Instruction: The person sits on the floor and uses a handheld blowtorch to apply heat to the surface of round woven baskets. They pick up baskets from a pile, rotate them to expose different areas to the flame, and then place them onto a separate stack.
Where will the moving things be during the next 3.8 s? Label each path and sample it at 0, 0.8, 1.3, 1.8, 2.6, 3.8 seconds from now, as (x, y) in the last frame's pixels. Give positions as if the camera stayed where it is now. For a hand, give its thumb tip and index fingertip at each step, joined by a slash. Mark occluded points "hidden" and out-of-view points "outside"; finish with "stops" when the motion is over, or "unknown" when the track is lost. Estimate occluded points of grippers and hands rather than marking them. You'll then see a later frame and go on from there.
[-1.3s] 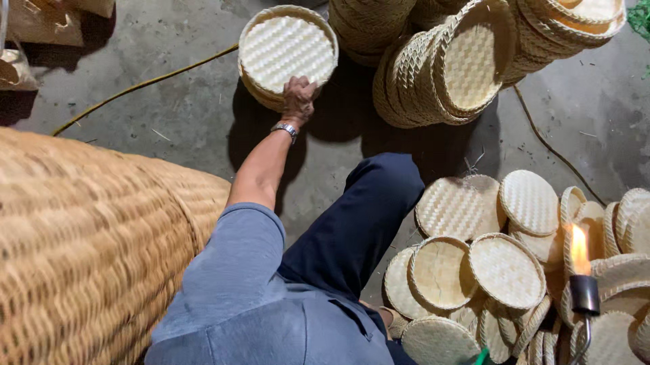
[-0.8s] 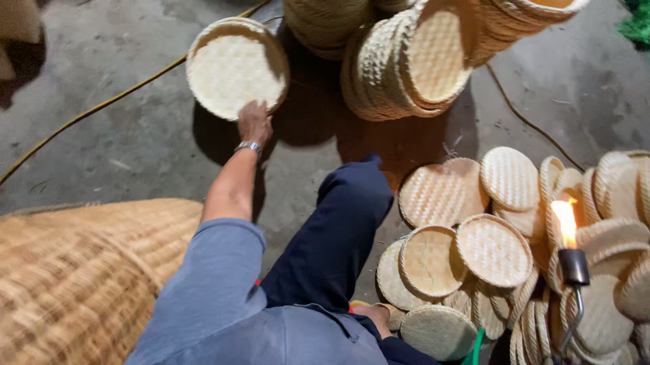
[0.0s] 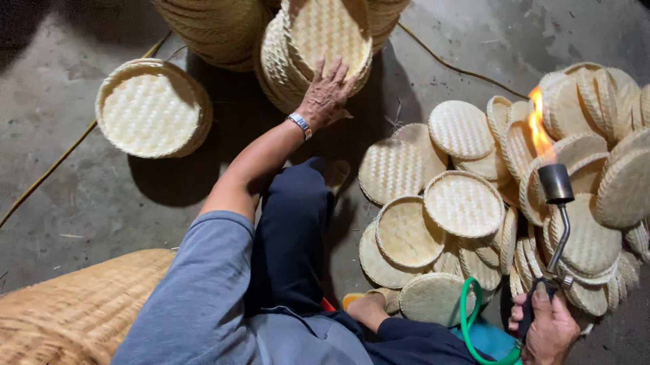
round woven basket: (391, 171) (391, 171) (391, 171) (394, 172) (465, 130) (477, 143)
blowtorch with green hose: (564, 231) (548, 229) (537, 232) (536, 227) (523, 253) (498, 271)
left hand: (351, 117)/(358, 74) (360, 169)/(354, 172) (370, 170)/(366, 178) (374, 181)/(369, 187) (443, 101)/(448, 97) (434, 105)/(444, 100)
right hand: (540, 288)/(529, 294) (524, 277)/(512, 280) (513, 277)/(502, 283) (510, 277)/(501, 277) (507, 296)/(493, 302) (477, 334)/(463, 342)

